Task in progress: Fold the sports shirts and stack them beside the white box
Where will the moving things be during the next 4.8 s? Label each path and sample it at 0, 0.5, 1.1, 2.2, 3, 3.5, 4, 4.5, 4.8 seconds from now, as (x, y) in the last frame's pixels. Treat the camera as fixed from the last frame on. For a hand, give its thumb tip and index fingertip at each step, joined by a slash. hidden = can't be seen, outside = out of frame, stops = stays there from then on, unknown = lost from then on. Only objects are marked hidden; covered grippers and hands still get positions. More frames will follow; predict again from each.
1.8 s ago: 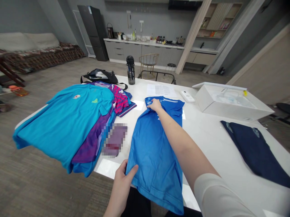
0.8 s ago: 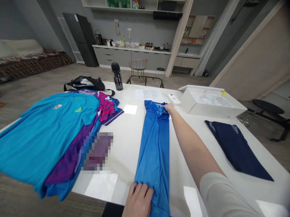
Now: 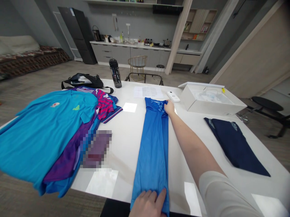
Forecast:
royal blue sports shirt: (153, 145) (154, 143) (155, 138) (159, 164) (166, 139) (159, 115) (158, 117) (172, 110) (276, 141)
left hand: (163, 208)/(163, 189) (155, 117)/(155, 112) (155, 105)/(153, 101) outside/(160, 199) (158, 155)/(156, 148) (154, 100)/(152, 100) (153, 102)/(151, 99) (160, 97)/(158, 95) (203, 103)/(194, 98)
right hand: (166, 104)/(166, 100) (157, 109)/(158, 106) (159, 105)/(160, 102) (155, 192)/(153, 182) (169, 146)/(166, 145) (162, 102)/(164, 100) (161, 105)/(167, 104) (177, 100)/(179, 101) (234, 107)/(237, 106)

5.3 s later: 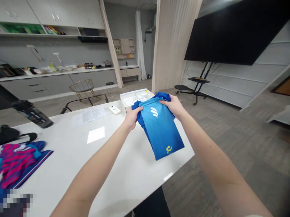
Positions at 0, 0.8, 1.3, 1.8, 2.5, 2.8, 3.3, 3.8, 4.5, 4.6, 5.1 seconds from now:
left hand: (144, 107)/(143, 106) (141, 115)/(141, 112) (77, 144)/(83, 142) outside outside outside outside outside unknown
right hand: (159, 102)/(159, 98) (151, 111)/(152, 108) (94, 136)/(95, 137) outside outside outside outside outside unknown

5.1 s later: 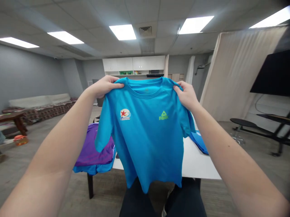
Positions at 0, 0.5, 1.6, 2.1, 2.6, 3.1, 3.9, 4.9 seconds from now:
turquoise sports shirt: (147, 134) (158, 133) (155, 142) (156, 140) (156, 138) (156, 140) (155, 143) (155, 145)
left hand: (126, 86)/(127, 86) (145, 107)/(143, 107) (141, 122)/(139, 122) (144, 124)/(142, 122) (150, 135)/(150, 135) (150, 161)/(149, 158) (127, 155)/(130, 151) (144, 136)/(140, 134)
right hand: (173, 86)/(172, 88) (170, 108)/(171, 109) (165, 124)/(165, 125) (167, 125)/(168, 124) (169, 134)/(171, 133) (175, 163)/(178, 164) (183, 165)/(183, 165) (172, 142)/(175, 139)

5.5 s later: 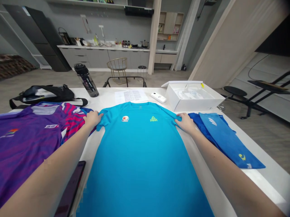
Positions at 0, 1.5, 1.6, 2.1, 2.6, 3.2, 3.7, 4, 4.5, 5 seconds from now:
turquoise sports shirt: (141, 157) (135, 150) (134, 148) (134, 144) (134, 153) (132, 157) (136, 154) stops
left hand: (103, 113)/(99, 115) (113, 105)/(113, 106) (114, 104)/(114, 104) (113, 105)/(112, 101) (100, 118)/(96, 113) (97, 119)/(96, 113) (113, 121)/(110, 114) (140, 127)/(141, 117) (156, 128)/(155, 118) (141, 143)/(140, 131)
right hand: (176, 119)/(176, 116) (148, 107)/(150, 104) (150, 105)/(152, 104) (155, 104)/(156, 103) (160, 115)/(166, 110) (159, 113)/(162, 109) (177, 105)/(189, 98) (175, 103)/(183, 96) (175, 99)/(185, 93) (147, 139)/(148, 129)

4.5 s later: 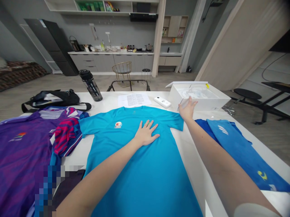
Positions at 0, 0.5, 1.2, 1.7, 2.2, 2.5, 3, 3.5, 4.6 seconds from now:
turquoise sports shirt: (138, 156) (138, 156) (138, 156) (138, 156) (138, 156) (138, 156) (138, 156) (138, 156) (140, 167)
left hand: (159, 135)/(159, 125) (143, 152)/(142, 139) outside/(115, 214) outside/(119, 196) outside/(123, 192) (123, 196)/(121, 172) (127, 161)/(125, 145) (124, 136)/(120, 128) (99, 118)/(98, 115)
right hand: (180, 104)/(192, 98) (149, 147)/(151, 137) outside/(165, 215) outside/(165, 194) outside/(171, 191) (158, 194)/(158, 169) (154, 168)/(154, 150) (154, 134)/(156, 126) (180, 117)/(184, 115)

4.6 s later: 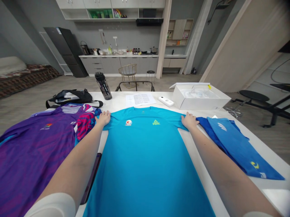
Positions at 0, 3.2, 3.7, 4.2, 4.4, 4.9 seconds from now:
turquoise sports shirt: (145, 157) (127, 169) (126, 167) (127, 171) (122, 175) (118, 182)
right hand: (183, 115)/(187, 113) (132, 113)/(136, 110) (139, 107)/(139, 107) (146, 111)/(147, 106) (142, 117)/(144, 112) (115, 119)/(115, 120)

